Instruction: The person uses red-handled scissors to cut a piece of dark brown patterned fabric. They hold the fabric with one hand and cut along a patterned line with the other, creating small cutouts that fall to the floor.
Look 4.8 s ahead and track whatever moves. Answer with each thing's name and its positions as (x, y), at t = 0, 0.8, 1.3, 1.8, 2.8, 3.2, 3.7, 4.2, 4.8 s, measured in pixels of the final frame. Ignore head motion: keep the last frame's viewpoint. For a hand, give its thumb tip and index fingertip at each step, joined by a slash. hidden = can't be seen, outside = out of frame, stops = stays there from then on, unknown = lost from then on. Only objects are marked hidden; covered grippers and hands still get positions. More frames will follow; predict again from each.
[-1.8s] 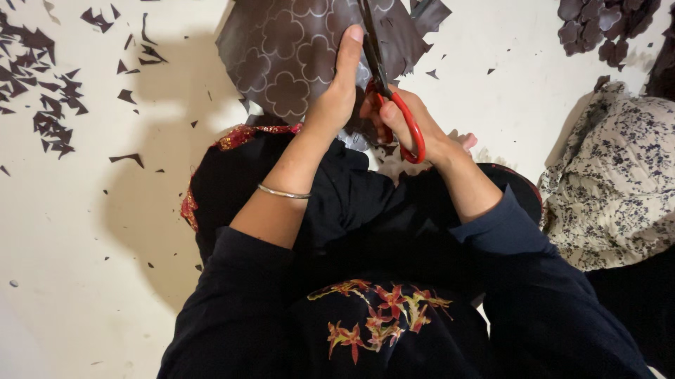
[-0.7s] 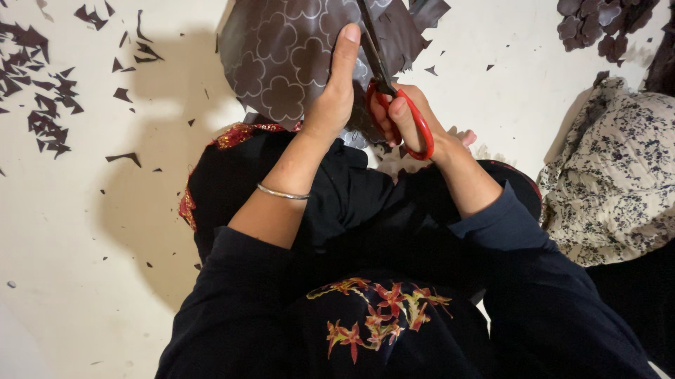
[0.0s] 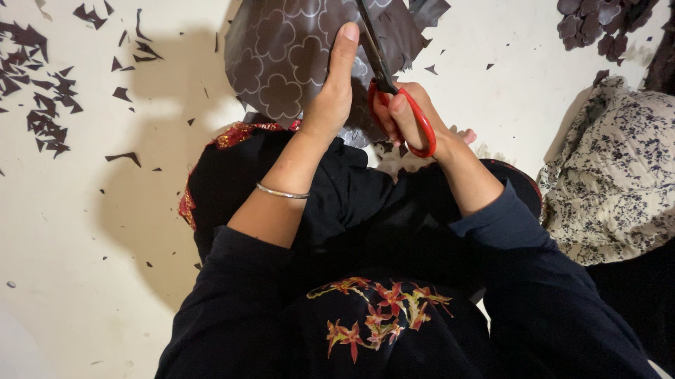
red-handled scissors: (385, 84) (383, 82) (385, 83) (414, 96) (453, 50) (436, 53) (415, 77) (411, 89) (415, 92)
brown flower-patterned fabric sheet: (298, 51) (294, 50) (278, 48) (225, 39) (334, 35) (265, 33) (295, 18) (330, 28) (335, 29)
left hand: (345, 37)/(357, 18) (343, 35)/(355, 16) (320, 31)/(329, 16) (280, 10)/outside (368, 51)/(382, 43) (321, 13)/outside (342, 25)/(349, 30) (357, 49)/(356, 49) (355, 54)/(354, 52)
right hand: (402, 102)/(398, 121) (393, 97)/(395, 121) (400, 103)/(366, 114) (418, 119)/(412, 122) (401, 64)/(423, 63) (435, 78)/(420, 72) (424, 110)/(404, 100) (423, 123)/(399, 108) (436, 121)/(422, 120)

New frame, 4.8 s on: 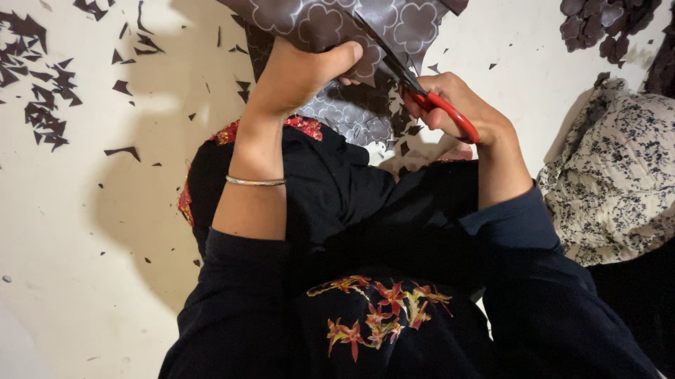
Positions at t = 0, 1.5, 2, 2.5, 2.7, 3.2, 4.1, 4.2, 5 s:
red-handled scissors: (417, 89) (414, 97) (418, 97) (420, 92) (423, 87) (396, 91) (376, 99) (377, 101) (366, 101)
brown flower-patterned fabric sheet: (337, 23) (353, 30) (358, 32) (369, 33) (343, 24) (235, 33) (266, 34) (272, 34) (294, 47)
left hand: (358, 49)/(357, 47) (359, 60)/(358, 45) (360, 61)/(358, 46) (348, 31)/(357, 31) outside/(334, 0) (306, 8)/(337, 20) (302, 13)/(332, 3) (304, 14)/(341, 9) (327, 36)/(355, 29)
right hand: (439, 119)/(423, 118) (440, 125)/(431, 127) (441, 121)/(435, 126) (443, 120)/(400, 111) (436, 113)/(401, 109) (404, 105)/(382, 113) (406, 106)/(373, 141) (406, 106)/(373, 142) (388, 106)/(361, 140)

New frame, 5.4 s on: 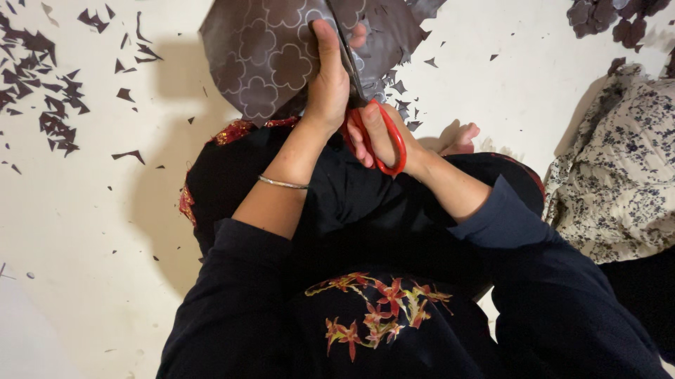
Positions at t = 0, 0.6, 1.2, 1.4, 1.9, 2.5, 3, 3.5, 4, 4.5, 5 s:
red-handled scissors: (359, 101) (370, 85) (376, 83) (376, 84) (375, 85) (446, 31) (442, 30) (445, 22) (436, 34) (403, 52) (383, 72)
brown flower-patterned fabric sheet: (276, 53) (306, 38) (308, 46) (318, 49) (308, 48) (265, 19) (280, 23) (311, 0) stops
small brown fabric flower cutout: hidden hidden hidden hidden hidden (389, 15) (394, 15) (398, 8) (372, 64) (337, 18) (346, 14)
left hand: (317, 36)/(355, 22) (317, 25)/(362, 38) (334, 38)/(380, 32) (335, 41)/(383, 36) (326, 39)/(378, 33) (303, 17)/(328, 10) (359, 55)/(329, 42) (350, 82)/(354, 65) (373, 67)/(381, 42) (350, 14)/(349, 4) (358, 15)/(352, 8)
right hand: (378, 107)/(363, 142) (396, 97)/(362, 126) (413, 94)/(368, 129) (409, 96)/(372, 125) (399, 100)/(367, 128) (402, 53)/(409, 56) (403, 36)/(409, 44) (403, 29)/(412, 38) (388, 56)/(403, 55) (392, 66)/(371, 73) (379, 88)/(360, 89)

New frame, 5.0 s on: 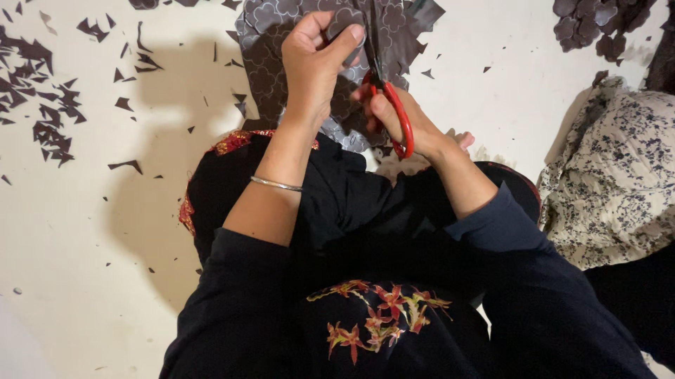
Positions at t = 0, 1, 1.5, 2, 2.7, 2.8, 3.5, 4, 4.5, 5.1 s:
red-handled scissors: (381, 83) (382, 83) (391, 74) (393, 77) (397, 77) (399, 79) (418, 58) (391, 77) stops
small brown fabric flower cutout: (346, 28) (338, 28) (329, 28) (342, 30) (339, 32) (341, 35) (371, 58) (340, 29) stops
left hand: (358, 29)/(352, 22) (348, 28)/(350, 15) (337, 27)/(344, 18) (351, 30)/(352, 25) (347, 31)/(349, 32) (346, 34)/(346, 35) (377, 60)/(377, 52) (350, 31)/(349, 14) (352, 30)/(351, 18) (350, 29)/(350, 20)
right hand: (378, 99)/(357, 99) (405, 96)/(393, 122) (405, 88)/(386, 109) (402, 101)/(377, 97) (414, 92)/(409, 115) (418, 93)/(414, 115) (387, 75)/(395, 81) (391, 99)/(375, 88) (397, 101)/(372, 97) (411, 93)/(389, 110)

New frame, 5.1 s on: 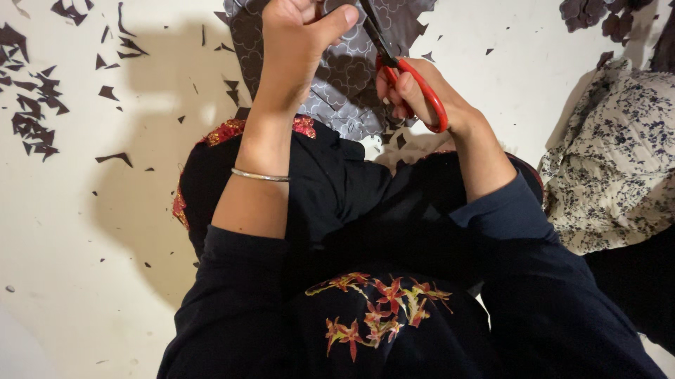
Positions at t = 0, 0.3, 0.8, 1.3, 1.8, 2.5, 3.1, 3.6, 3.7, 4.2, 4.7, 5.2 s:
small brown fabric flower cutout: (342, 11) (344, 11) (345, 14) (346, 18) (326, 13) (344, 14) (343, 16) (340, 14) (338, 13) (338, 14) (347, 19) (346, 22)
left hand: (350, 11)/(350, 2) (354, 12)/(354, 1) (353, 15)/(354, 1) (355, 19)/(355, 5) outside (355, 18)/(354, 7) (358, 13)/(358, 10) (355, 14)/(353, 12) (354, 15)/(351, 10) (354, 19)/(350, 2) (360, 27)/(353, 6) (359, 27)/(352, 8)
right hand: (413, 81)/(390, 99) (415, 79)/(374, 93) (421, 81)/(389, 100) (423, 84)/(390, 102) (405, 92)/(379, 80) (414, 92)/(380, 87) (411, 95)/(368, 87) (415, 95)/(389, 95) (415, 96)/(386, 96) (414, 95)/(392, 100) (420, 93)/(372, 95) (417, 88)/(368, 96)

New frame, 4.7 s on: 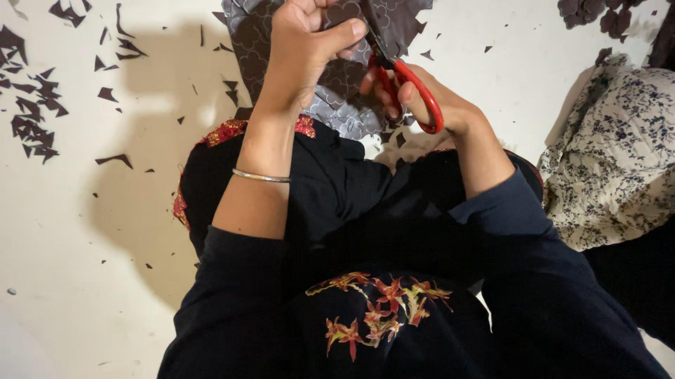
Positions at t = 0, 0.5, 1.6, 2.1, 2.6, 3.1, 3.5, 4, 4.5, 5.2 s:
red-handled scissors: (386, 62) (385, 65) (383, 66) (377, 60) (378, 62) (377, 55) (399, 32) (410, 23) (400, 28) (418, 14)
small brown fabric flower cutout: (345, 17) (344, 20) (345, 35) (340, 27) (338, 29) (339, 32) (359, 44) (369, 57) (360, 56) hidden
left hand: (358, 25)/(351, 3) (357, 25)/(350, 6) (357, 37)/(347, 28) (350, 25)/(350, 23) (346, 22)/(345, 22) (346, 26)/(347, 26) (358, 40)/(359, 38) (356, 39)/(362, 44) (353, 36)/(354, 37) (293, 29)/outside
right hand: (419, 92)/(371, 93) (416, 87)/(367, 95) (413, 78)/(372, 106) (394, 80)/(362, 92) (398, 83)/(368, 100) (401, 62)/(379, 96) (369, 54)/(378, 57) (377, 46)/(382, 44) (370, 55)/(375, 50) (391, 20)/(386, 18)

